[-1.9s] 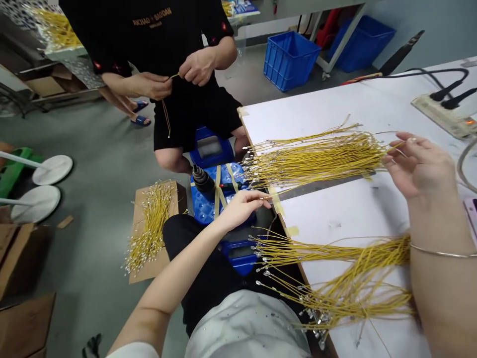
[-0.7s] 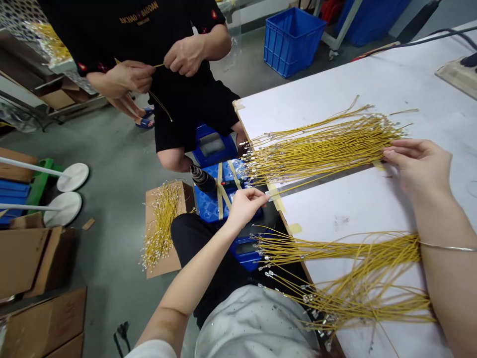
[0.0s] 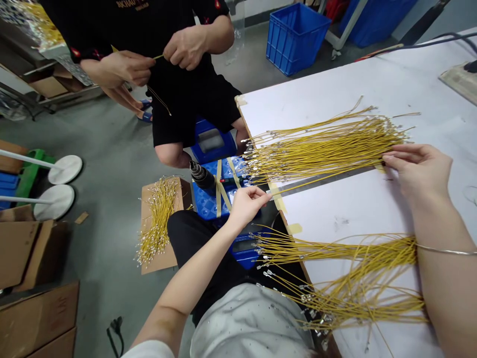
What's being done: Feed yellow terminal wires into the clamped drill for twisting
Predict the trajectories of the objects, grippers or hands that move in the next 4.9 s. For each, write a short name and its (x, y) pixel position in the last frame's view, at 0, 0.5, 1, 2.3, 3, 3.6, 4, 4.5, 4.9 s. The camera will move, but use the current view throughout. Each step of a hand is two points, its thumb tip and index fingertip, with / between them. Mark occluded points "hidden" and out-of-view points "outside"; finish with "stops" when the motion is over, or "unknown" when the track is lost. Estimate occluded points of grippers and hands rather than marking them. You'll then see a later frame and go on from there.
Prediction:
yellow terminal wire: (326, 177) (325, 179) (324, 179) (258, 166) (237, 150) (238, 148) stops
left hand: (274, 194)/(267, 201) (271, 196)/(269, 199) (270, 196)/(267, 199) (190, 198)/(194, 198) (183, 172)/(184, 174) (179, 167)/(186, 168) (180, 168)/(186, 166) (179, 168)/(186, 169) (179, 169)/(188, 172)
right hand: (381, 159)/(392, 150) (380, 160)/(392, 150) (384, 158)/(399, 148) (325, 142)/(330, 129) (289, 133)/(298, 123) (290, 135)/(297, 123) (291, 139)/(298, 123) (295, 131)/(291, 129) (296, 128)/(294, 131)

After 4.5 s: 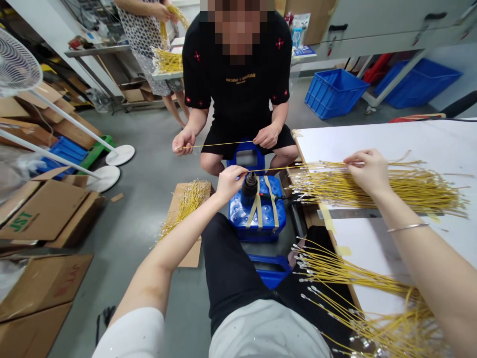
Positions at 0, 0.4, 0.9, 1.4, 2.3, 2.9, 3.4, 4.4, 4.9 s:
yellow terminal wire: (297, 167) (298, 168) (300, 166) (338, 172) (449, 196) hidden hidden hidden hidden
left hand: (245, 171)/(249, 174) (244, 172)/(248, 177) (243, 169)/(248, 174) (270, 175)/(273, 180) (360, 192)/(391, 194) (373, 233)/(388, 235) outside outside outside
right hand: (348, 164)/(344, 162) (350, 162)/(347, 164) (352, 166)/(353, 167) (406, 166)/(406, 169) outside outside outside unknown

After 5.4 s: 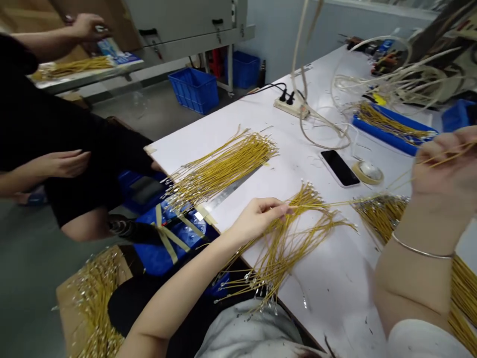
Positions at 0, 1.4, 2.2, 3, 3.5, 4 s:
yellow terminal wire: (376, 191) (236, 186) (237, 186) (238, 185) (238, 185) (228, 188)
left hand: (289, 210)/(291, 215) (196, 219)/(197, 224) (199, 216)/(197, 224) stops

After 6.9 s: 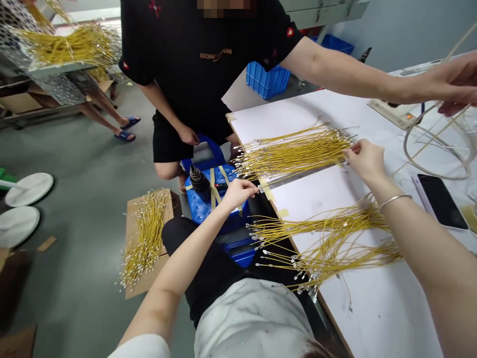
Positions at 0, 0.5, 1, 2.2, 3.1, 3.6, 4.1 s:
yellow terminal wire: (303, 171) (305, 171) (302, 172) (298, 173) (297, 172) (275, 164) (244, 159)
left hand: (257, 189)/(258, 193) (257, 189)/(258, 193) (257, 189)/(258, 193) (258, 188)/(259, 191) (251, 190)/(252, 194) (215, 191)/(216, 193) (185, 186)/(186, 188)
right hand: (343, 152)/(347, 151) (347, 147)/(351, 146) (343, 152)/(347, 152) (337, 155)/(342, 157) (342, 151)/(351, 148) (323, 140)/(334, 139) (288, 139)/(296, 137)

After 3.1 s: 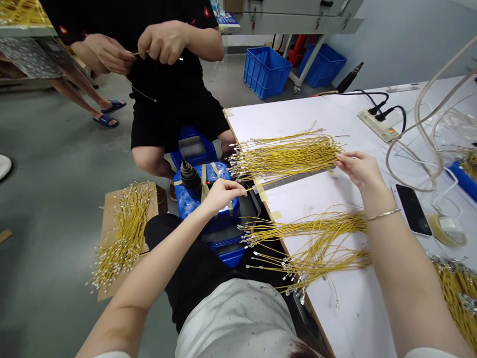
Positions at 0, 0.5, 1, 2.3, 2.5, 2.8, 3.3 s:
yellow terminal wire: (292, 175) (273, 165) (241, 158) (228, 152) stops
left hand: (245, 191)/(246, 194) (209, 190)/(210, 192) (176, 183)/(177, 185) (174, 164)/(178, 167) (174, 164)/(177, 166) stops
right hand: (335, 158)/(343, 156) (319, 146)/(330, 145) (286, 142)/(293, 141) (270, 144)/(275, 139) (271, 145)/(275, 139) (271, 145)/(274, 139) (273, 143)/(270, 144)

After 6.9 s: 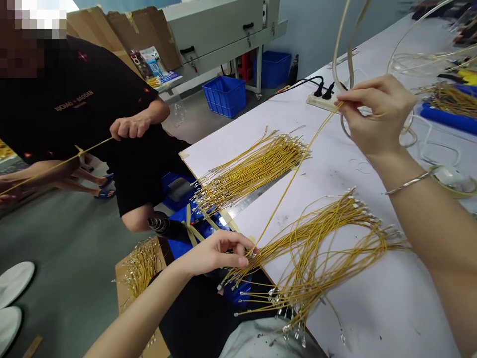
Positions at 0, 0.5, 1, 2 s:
yellow terminal wire: (294, 177) (301, 178) (305, 193) hidden
left hand: (252, 263)/(254, 254) (263, 272)/(265, 281) (269, 305)/(273, 321) (237, 224)/(238, 209)
right hand: (337, 100)/(336, 97) (352, 82)/(347, 80) (352, 77)/(346, 81) (328, 171)/(319, 164)

